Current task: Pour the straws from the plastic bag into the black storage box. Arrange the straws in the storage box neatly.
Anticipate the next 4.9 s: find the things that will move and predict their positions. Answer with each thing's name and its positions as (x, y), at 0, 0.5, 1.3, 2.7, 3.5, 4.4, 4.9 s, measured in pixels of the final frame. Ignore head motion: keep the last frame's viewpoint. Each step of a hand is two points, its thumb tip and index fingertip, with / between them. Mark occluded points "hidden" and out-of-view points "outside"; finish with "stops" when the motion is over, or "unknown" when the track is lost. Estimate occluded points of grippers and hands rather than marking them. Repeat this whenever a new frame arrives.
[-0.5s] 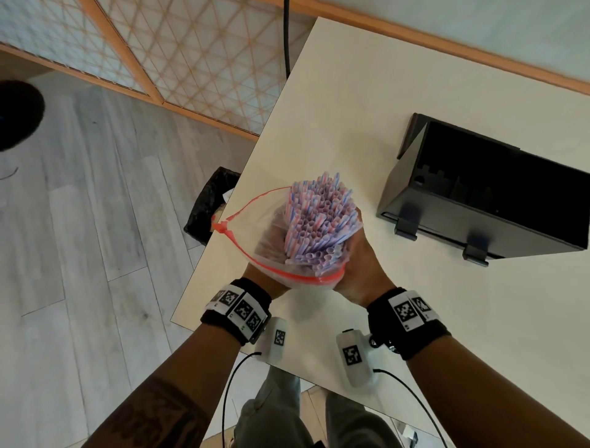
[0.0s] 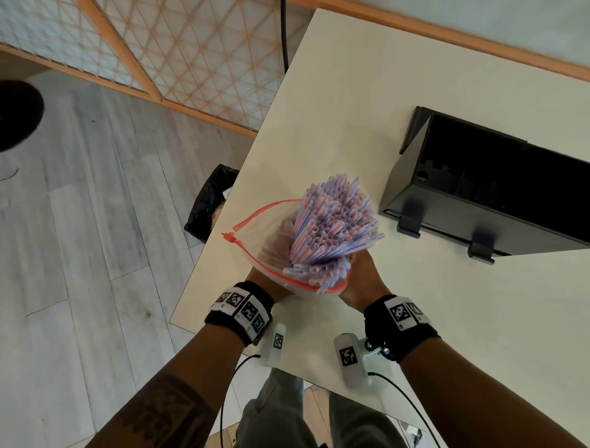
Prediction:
clear plastic bag with red zipper: hidden (295, 238) (555, 132) outside outside (329, 230) (311, 206)
bundle of striped straws: hidden (335, 213) (477, 163) (501, 180) (484, 172) stops

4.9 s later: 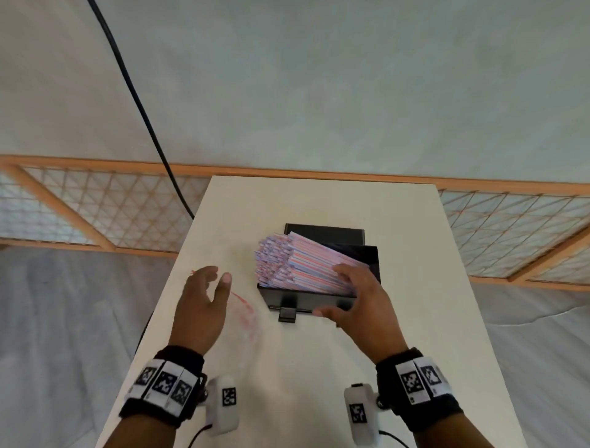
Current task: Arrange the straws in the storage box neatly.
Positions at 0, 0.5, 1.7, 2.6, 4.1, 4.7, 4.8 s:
left hand: (225, 276)/(219, 269) (259, 222)/(272, 227) (277, 242)/(281, 245) (264, 234)/(280, 230) (266, 250)/(277, 240) (261, 253)/(271, 241) (258, 256)/(267, 244)
right hand: (311, 315)/(333, 271) (296, 300)/(317, 231) (304, 304)/(304, 255) (294, 300)/(295, 252) (300, 305)/(301, 250) (295, 304)/(296, 256) (296, 304)/(296, 257)

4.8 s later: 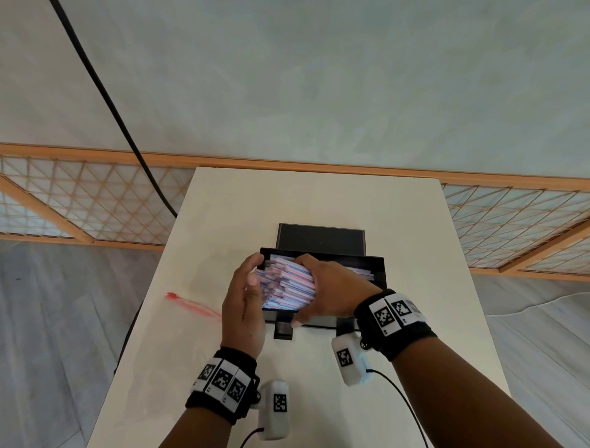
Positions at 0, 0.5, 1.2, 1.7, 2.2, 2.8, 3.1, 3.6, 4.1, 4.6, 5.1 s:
left hand: (250, 277)/(260, 257) (254, 282)/(263, 261) (261, 283)/(265, 261) (263, 286)/(264, 263) (263, 285)/(262, 258) (263, 282)/(266, 259) (264, 283)/(264, 257) (265, 286)/(267, 261) (265, 286)/(267, 263) (258, 289)/(263, 263) (262, 298)/(262, 268)
right hand: (294, 328)/(293, 270) (293, 324)/(289, 264) (292, 329)/(290, 265) (291, 325)/(284, 275) (290, 325)/(278, 276) (288, 323)/(279, 274) (284, 323)/(278, 263) (285, 324)/(291, 273) (281, 322)/(287, 279) (283, 321)/(285, 289) (282, 324)/(284, 288)

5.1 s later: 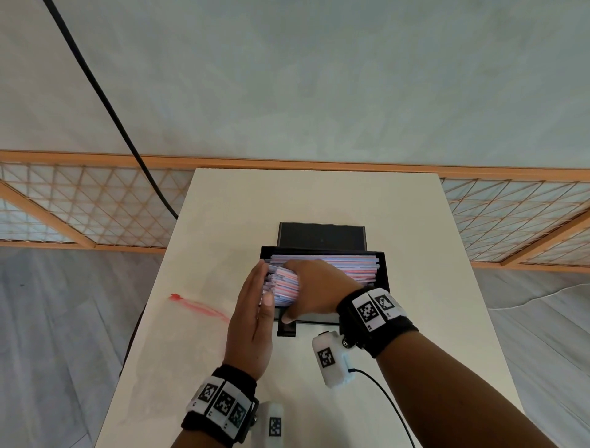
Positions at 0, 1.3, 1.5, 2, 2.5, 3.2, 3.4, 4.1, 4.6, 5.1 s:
left hand: (265, 295)/(264, 266) (276, 293)/(269, 265) (281, 292)/(275, 263) (281, 293)/(271, 262) (280, 294)/(271, 262) (267, 288)/(268, 265) (267, 291)/(269, 264) (272, 291)/(271, 272) (272, 291)/(271, 275) (264, 283)/(270, 269)
right hand: (285, 320)/(286, 285) (285, 320)/(289, 275) (281, 317)/(282, 279) (281, 308)/(277, 285) (274, 317)/(269, 287) (272, 324)/(267, 285) (274, 319)/(269, 282) (265, 307)/(271, 283) (268, 313)/(277, 292) (273, 311)/(287, 275)

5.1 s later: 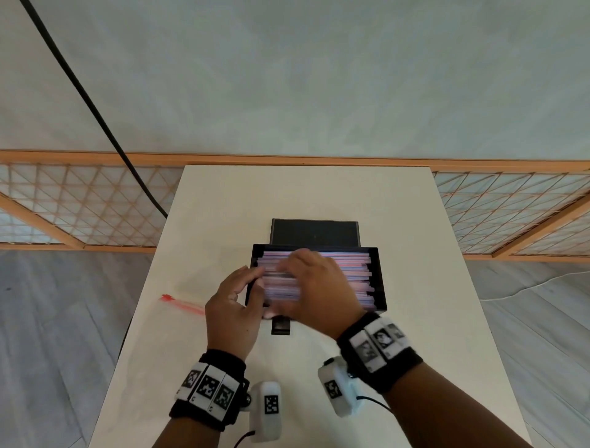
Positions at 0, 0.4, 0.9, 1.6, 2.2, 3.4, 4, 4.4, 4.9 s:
left hand: (256, 282)/(262, 267) (286, 296)/(292, 251) (274, 297)/(290, 262) (273, 284)/(279, 259) (293, 279)/(293, 269) (308, 293)/(289, 256) (287, 292)/(286, 255) (288, 306)/(285, 270) (281, 301)/(284, 276)
right hand: (266, 310)/(280, 274) (334, 297)/(328, 255) (335, 296)/(328, 268) (316, 293)/(326, 263) (335, 280)/(335, 259) (314, 293)/(331, 255) (330, 302)/(329, 260) (338, 298)/(332, 275) (337, 297)/(333, 274)

